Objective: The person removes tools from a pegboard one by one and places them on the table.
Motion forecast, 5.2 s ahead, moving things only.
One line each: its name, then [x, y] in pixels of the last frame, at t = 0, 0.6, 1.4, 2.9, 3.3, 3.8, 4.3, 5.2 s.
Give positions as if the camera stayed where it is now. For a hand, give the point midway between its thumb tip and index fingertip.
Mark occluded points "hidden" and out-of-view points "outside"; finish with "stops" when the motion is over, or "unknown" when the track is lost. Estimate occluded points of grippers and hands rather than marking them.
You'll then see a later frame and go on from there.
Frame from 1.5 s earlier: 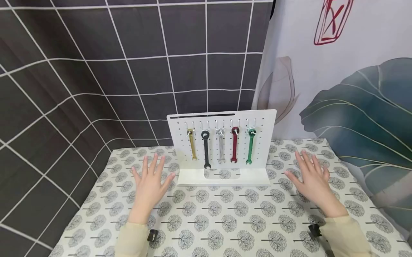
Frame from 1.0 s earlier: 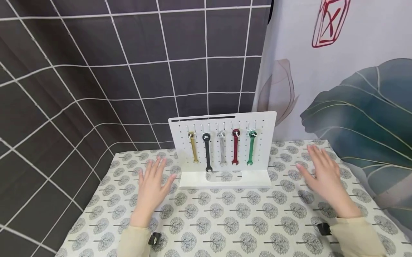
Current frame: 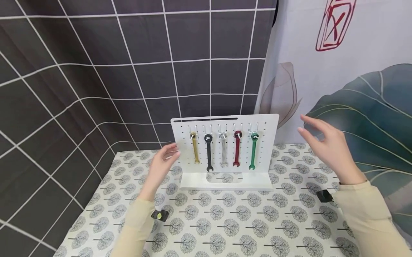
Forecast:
gold wrench: [195, 148] [195, 148] [195, 148] [195, 154] [194, 156] [187, 158] [166, 156] [155, 168]
left hand: [181, 149] [192, 145] [195, 145] [198, 148] [196, 150] [189, 151] [167, 150] [157, 160]
right hand: [306, 123] [287, 116] [280, 113] stops

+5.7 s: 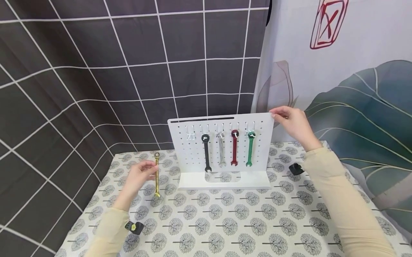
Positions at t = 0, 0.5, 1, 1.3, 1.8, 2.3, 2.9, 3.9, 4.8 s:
gold wrench: [157, 176] [161, 178] [166, 182] [167, 183] [168, 183] [170, 184] stops
left hand: [160, 167] [164, 169] [169, 174] [171, 175] [172, 176] [174, 177] [174, 179] stops

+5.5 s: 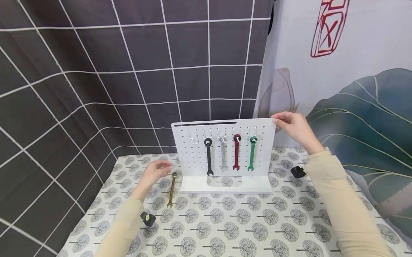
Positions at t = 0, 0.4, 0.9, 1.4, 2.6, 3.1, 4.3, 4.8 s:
left hand: [174, 167] [179, 163] [186, 161] [194, 158] [208, 151] [212, 151] stops

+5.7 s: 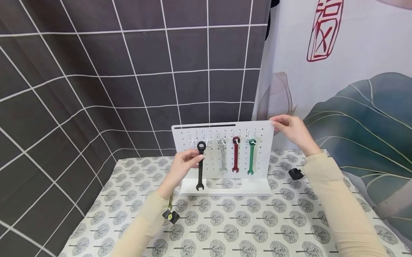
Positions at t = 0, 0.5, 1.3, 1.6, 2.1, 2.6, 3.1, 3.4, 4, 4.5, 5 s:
black wrench: [201, 166] [183, 165] [150, 165] [150, 170] [155, 179] [158, 184] [160, 186] [161, 187] stops
left hand: [205, 156] [186, 154] [152, 153] [152, 156] [158, 162] [163, 169] [165, 172] [165, 173] stops

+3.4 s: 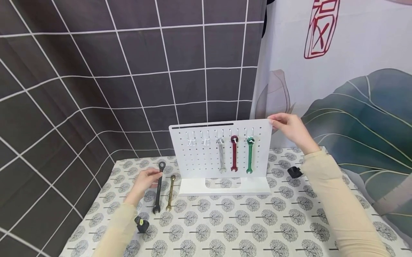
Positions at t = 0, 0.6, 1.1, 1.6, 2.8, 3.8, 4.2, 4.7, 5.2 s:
left hand: [163, 174] [164, 175] [165, 176] [165, 177] [165, 180] [164, 180] [164, 179] [170, 170] [184, 163]

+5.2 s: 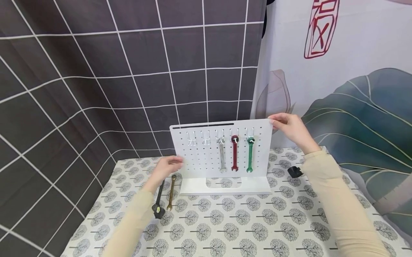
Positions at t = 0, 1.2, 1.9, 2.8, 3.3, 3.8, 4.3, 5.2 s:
left hand: [185, 163] [210, 155] [218, 154] [224, 150] [227, 149] stops

